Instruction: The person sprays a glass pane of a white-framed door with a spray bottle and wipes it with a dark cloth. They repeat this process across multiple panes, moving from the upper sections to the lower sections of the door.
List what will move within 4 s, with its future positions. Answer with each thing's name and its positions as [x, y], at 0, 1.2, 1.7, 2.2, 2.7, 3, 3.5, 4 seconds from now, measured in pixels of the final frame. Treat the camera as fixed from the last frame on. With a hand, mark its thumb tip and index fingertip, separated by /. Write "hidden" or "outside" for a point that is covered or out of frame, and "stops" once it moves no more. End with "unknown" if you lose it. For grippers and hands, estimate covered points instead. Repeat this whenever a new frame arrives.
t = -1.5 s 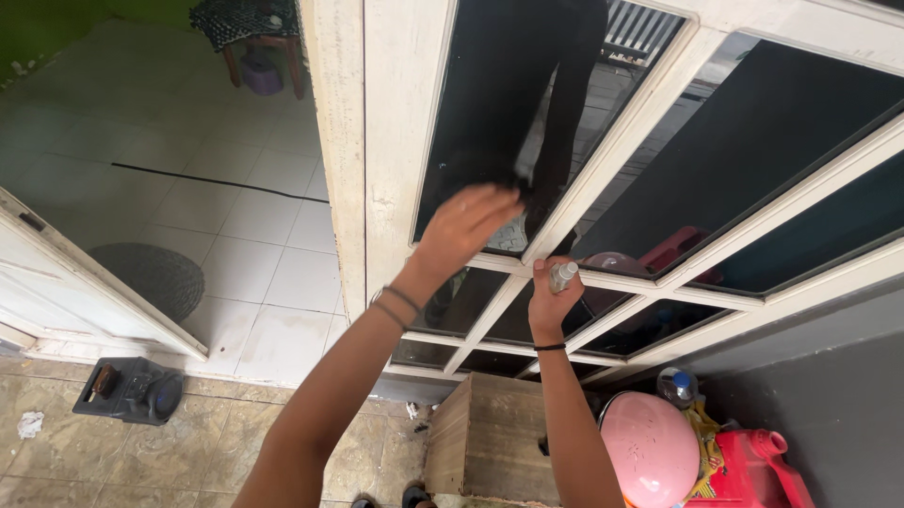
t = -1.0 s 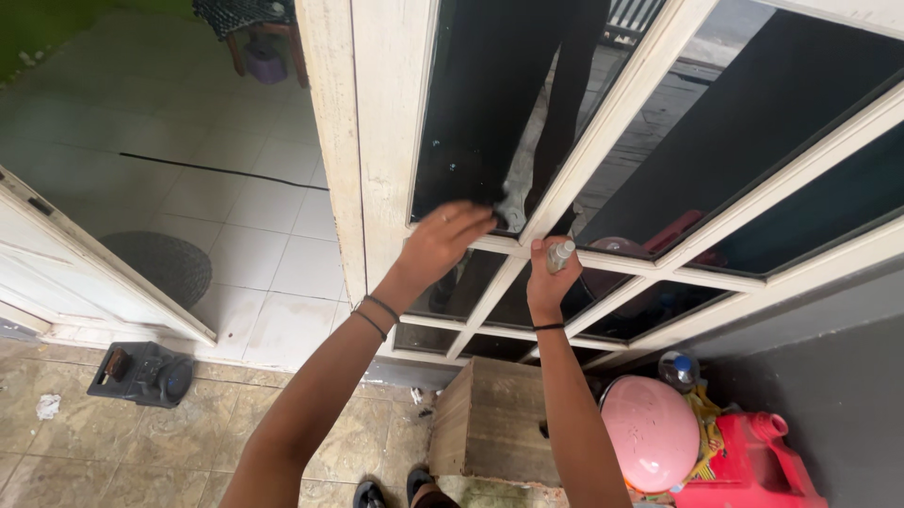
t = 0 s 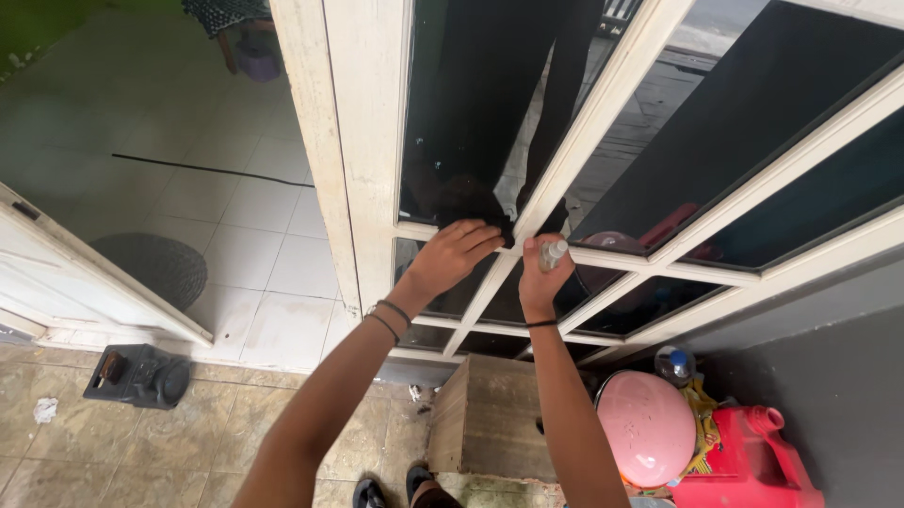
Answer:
dark wiping cloth: [494, 227] [499, 189] [491, 4] [659, 5] [536, 103] outside [440, 172] outside
left hand: [481, 251]/[499, 238] [487, 217]/[505, 207] outside [616, 47]/outside [527, 134]/[556, 110] [446, 15]/outside [418, 181]/[439, 165] [450, 29]/[467, 6]

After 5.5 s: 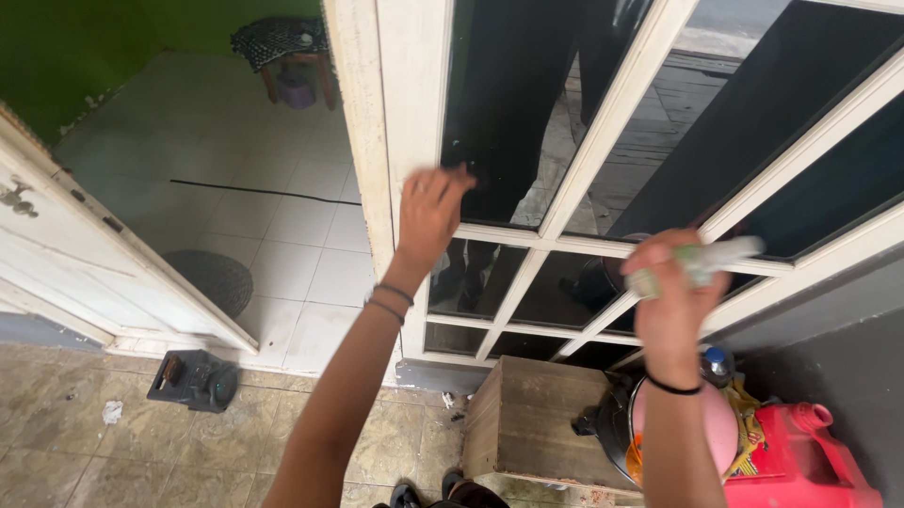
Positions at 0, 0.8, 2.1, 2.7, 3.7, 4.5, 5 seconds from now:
small clear spray bottle: [688, 265] hidden [490, 270] [462, 271] [421, 206] [400, 142] [404, 140]
dark wiping cloth: [472, 176] [463, 229] [474, 291] [490, 301] [575, 75] [543, 135] [588, 52]
left hand: [453, 193]/[469, 181] [445, 242]/[458, 232] [451, 289]/[474, 265] [468, 277]/[485, 281] [441, 197]/[441, 199] [429, 123]/[422, 134] [432, 123]/[425, 137]
right hand: [659, 253]/[660, 257] [701, 368]/[693, 364] [468, 283]/[489, 256] [481, 304]/[486, 295] [582, 104]/[576, 66] [555, 159]/[553, 145] [607, 81]/[601, 50]

